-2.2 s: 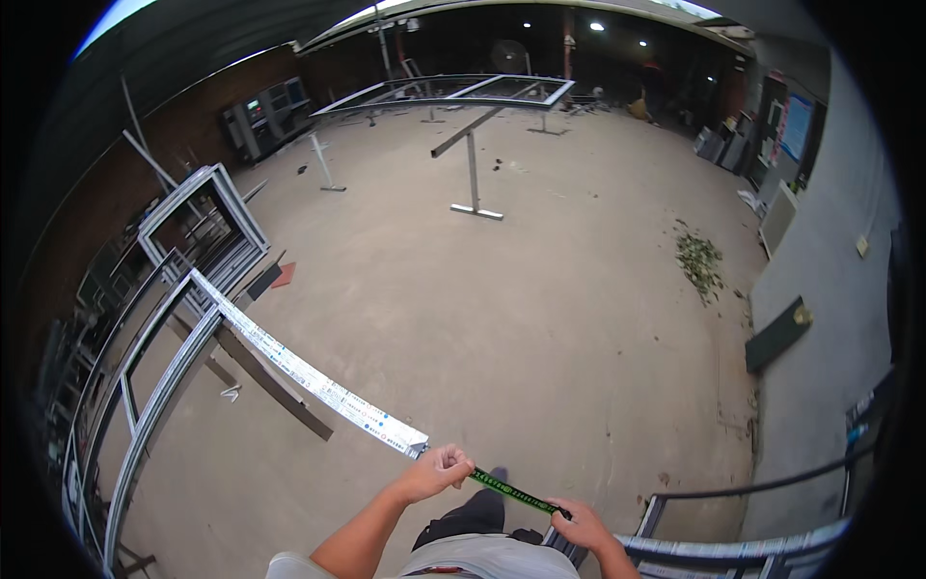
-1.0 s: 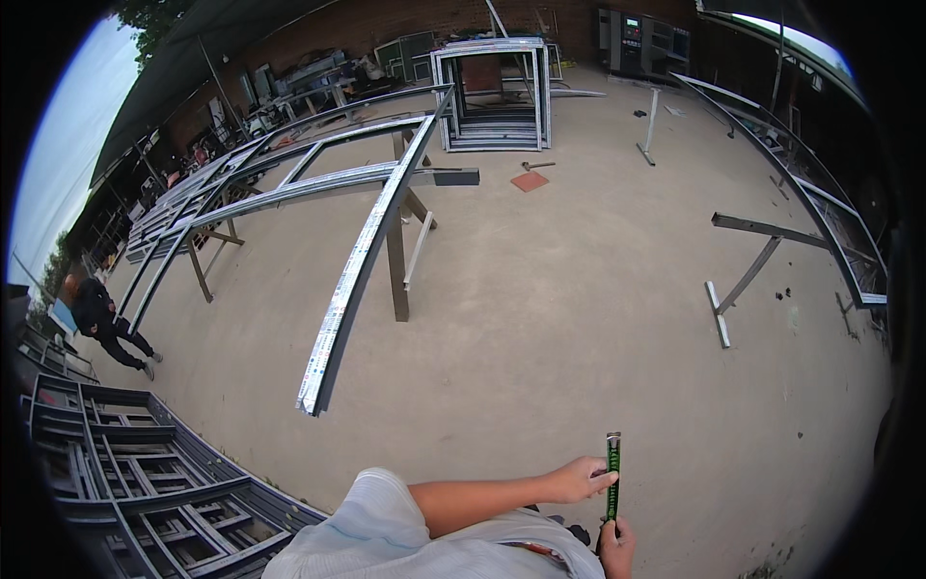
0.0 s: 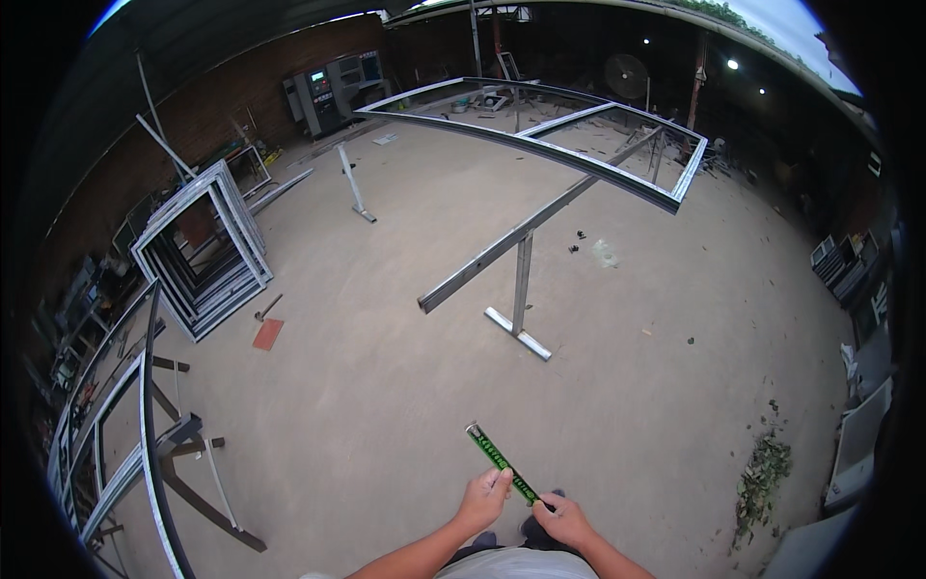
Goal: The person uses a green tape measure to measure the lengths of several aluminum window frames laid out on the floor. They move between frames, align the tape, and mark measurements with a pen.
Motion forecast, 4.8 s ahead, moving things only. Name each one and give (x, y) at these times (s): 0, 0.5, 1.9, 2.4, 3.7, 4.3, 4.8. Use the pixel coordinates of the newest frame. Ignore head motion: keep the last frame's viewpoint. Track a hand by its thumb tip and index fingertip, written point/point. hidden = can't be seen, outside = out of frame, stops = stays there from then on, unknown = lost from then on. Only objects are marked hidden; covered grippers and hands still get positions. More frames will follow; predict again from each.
green tape measure: (514, 476) (543, 376) (587, 223) (618, 188) (611, 173) (603, 174) (612, 171)
left hand: (509, 470)/(514, 483) (538, 366)/(545, 378) (548, 198)/(553, 207) (562, 157)/(566, 163) (604, 166)/(607, 166) (579, 159)/(581, 158) (570, 156)/(571, 155)
right hand: (535, 504)/(533, 509) (573, 393)/(571, 401) (650, 256)/(651, 259) (688, 231)/(689, 231) (667, 192)/(668, 193) (703, 216)/(703, 216) (700, 211)/(701, 211)

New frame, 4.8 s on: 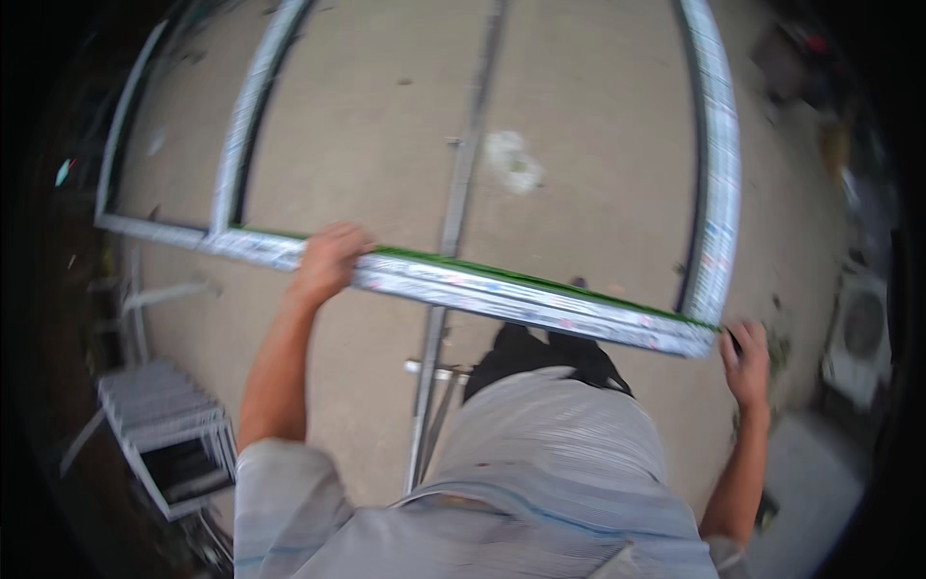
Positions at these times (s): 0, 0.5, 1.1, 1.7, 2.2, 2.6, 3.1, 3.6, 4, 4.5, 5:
green tape measure: (499, 272) (567, 284) stops
left hand: (361, 251)/(363, 247) (343, 243)/(339, 249) (335, 241)/(328, 248) stops
right hand: (731, 340)/(735, 329) (712, 329)/(712, 320) (705, 327)/(705, 318) stops

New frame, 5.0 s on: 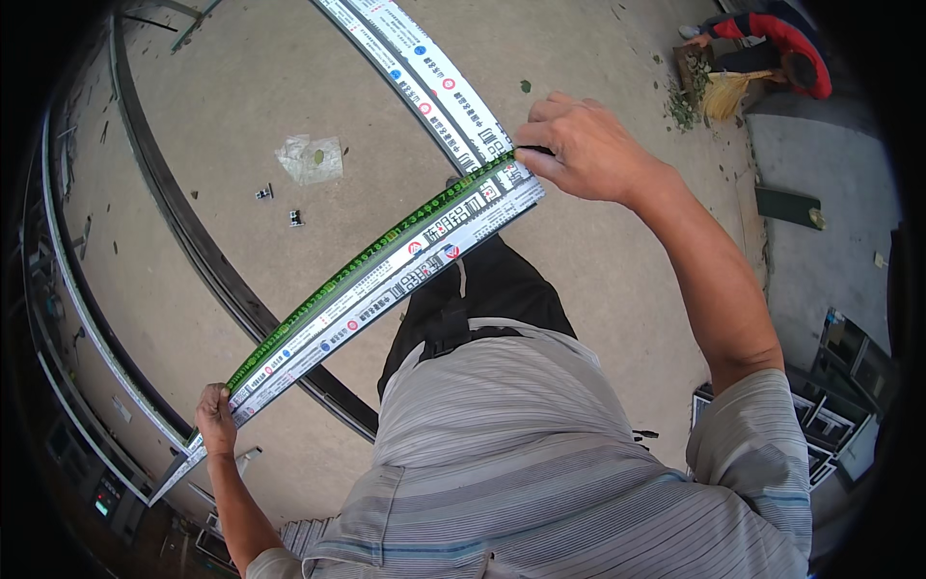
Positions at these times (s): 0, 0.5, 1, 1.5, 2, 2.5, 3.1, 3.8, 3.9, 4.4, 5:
green tape measure: (350, 265) (354, 266) (340, 278) (328, 285) (327, 279) (331, 184) (413, 361) (491, 494) (516, 512) (631, 492) (680, 476)
left hand: (222, 390)/(224, 396) (224, 391)/(226, 396) (227, 387)/(228, 391) (229, 382)/(229, 381) (237, 387)/(221, 380) (385, 405)/(374, 404) (555, 367)/(551, 364) (629, 435)/(629, 427) (635, 432)/(636, 422) (641, 474)/(635, 465) (704, 460)/(702, 453)
right hand: (528, 156)/(522, 145) (529, 156)/(520, 144) (534, 152)/(532, 143) (534, 153)/(530, 139) (542, 141)/(542, 124) (539, 71)/(548, 69) (575, 80)/(610, 78) (538, 433)/(550, 432) (542, 470)/(550, 467) (613, 505)/(606, 501) (656, 496)/(652, 493)

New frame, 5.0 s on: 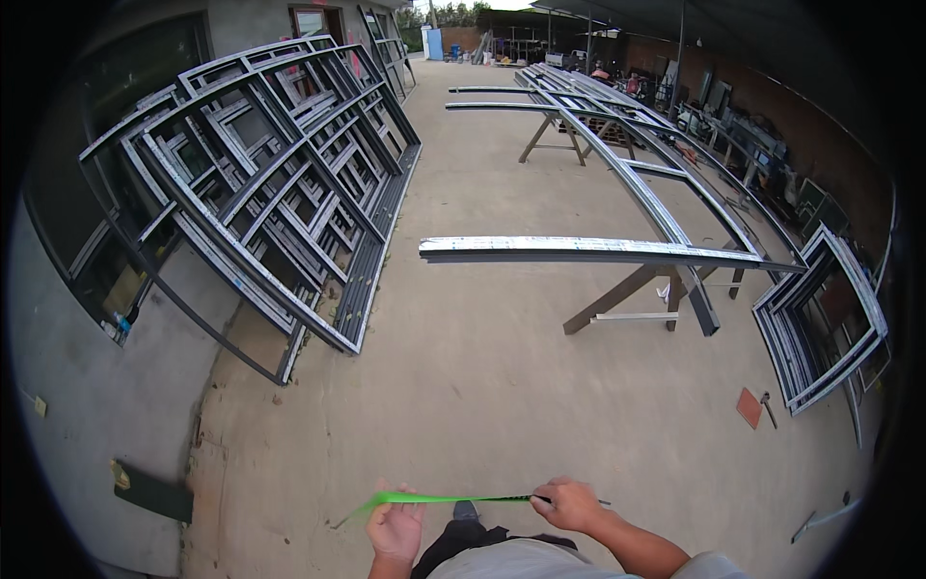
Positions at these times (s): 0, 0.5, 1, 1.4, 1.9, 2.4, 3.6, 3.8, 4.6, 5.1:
green tape measure: (456, 498) (395, 349) (344, 243) (338, 188) (361, 185) (410, 151) (509, 121) (519, 120) (543, 115) (546, 111)
left hand: (383, 505)/(380, 481) (276, 337)/(279, 325) (227, 241)/(232, 236) (275, 159)/(280, 158) (347, 164)/(352, 171) (375, 218)/(368, 227) (473, 138)/(471, 143) (490, 127)/(489, 133) (534, 105)/(534, 110) (545, 108)/(547, 111)
right hand: (533, 502)/(536, 500) (509, 355)/(511, 354) (454, 247)/(457, 249) (445, 236)/(449, 242) (432, 217)/(436, 224) (452, 180)/(454, 186) (525, 141)/(526, 145) (532, 139)/(532, 142) (555, 127)/(556, 129) (558, 122)/(559, 124)

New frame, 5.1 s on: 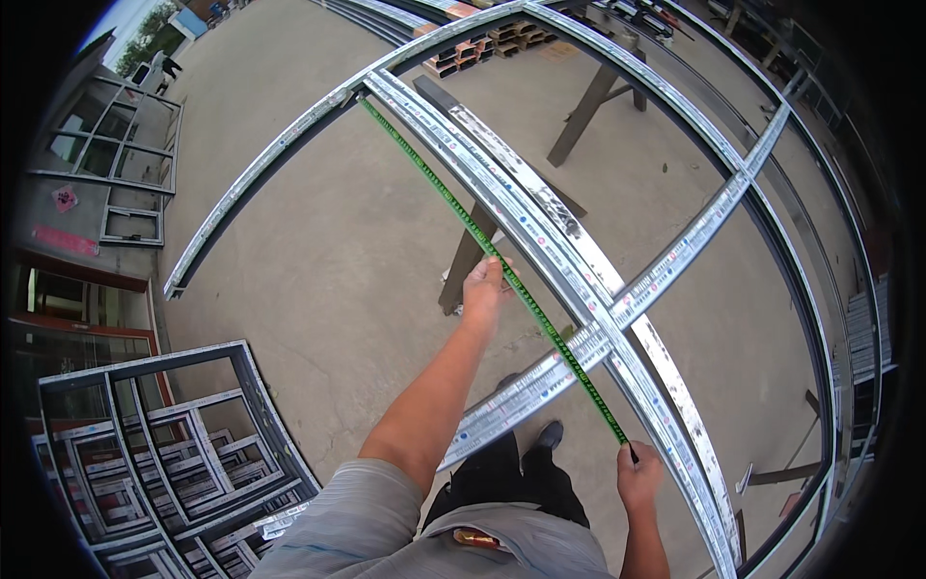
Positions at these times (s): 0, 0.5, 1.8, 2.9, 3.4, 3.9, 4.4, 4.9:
green tape measure: (509, 275) (495, 233) (526, 272) (529, 272) (530, 272) (529, 271) (480, 252) (377, 349)
left hand: (495, 255)/(507, 262) (475, 207)/(485, 212) (453, 185)/(465, 184) (453, 185)/(464, 180) (453, 186)/(466, 181) (451, 184)/(465, 181) (450, 215)/(455, 221) (364, 335)/(377, 342)
right hand: (625, 449)/(627, 448) (611, 393)/(612, 395) (595, 373)/(599, 377) (598, 372)/(603, 376) (597, 372)/(602, 375) (597, 372)/(602, 376) (592, 402)/(595, 401) (537, 478)/(541, 477)

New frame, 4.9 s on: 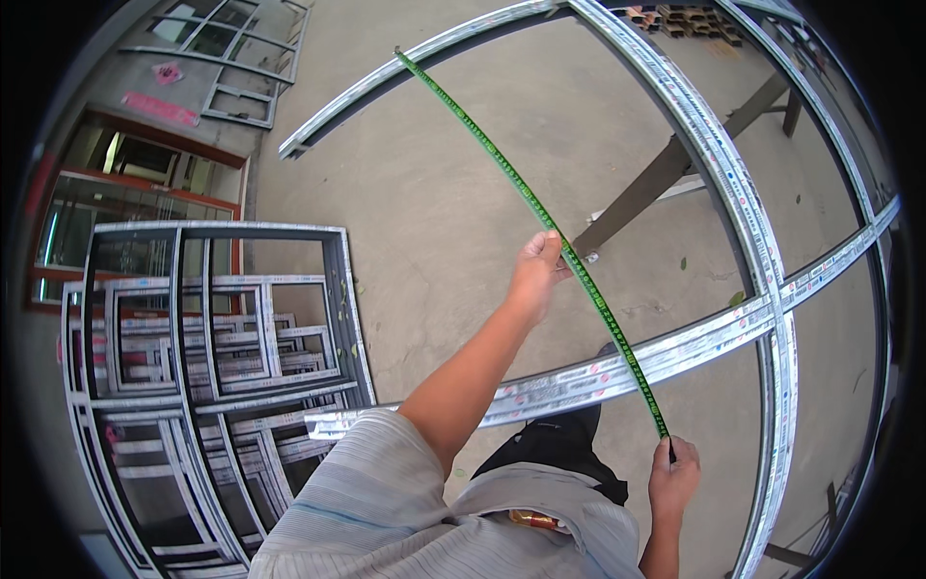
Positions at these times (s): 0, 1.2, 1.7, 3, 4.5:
green tape measure: (564, 249) (400, 321) (396, 329) (355, 311) (337, 343)
left hand: (557, 229)/(567, 242) (393, 339)/(408, 350) (399, 352)/(411, 364) (359, 330)/(365, 340) (332, 322)/(341, 324)
right hand: (667, 443)/(667, 444) (512, 506)/(517, 509) (508, 505)/(515, 507) (388, 465)/(393, 469) (360, 449)/(366, 452)

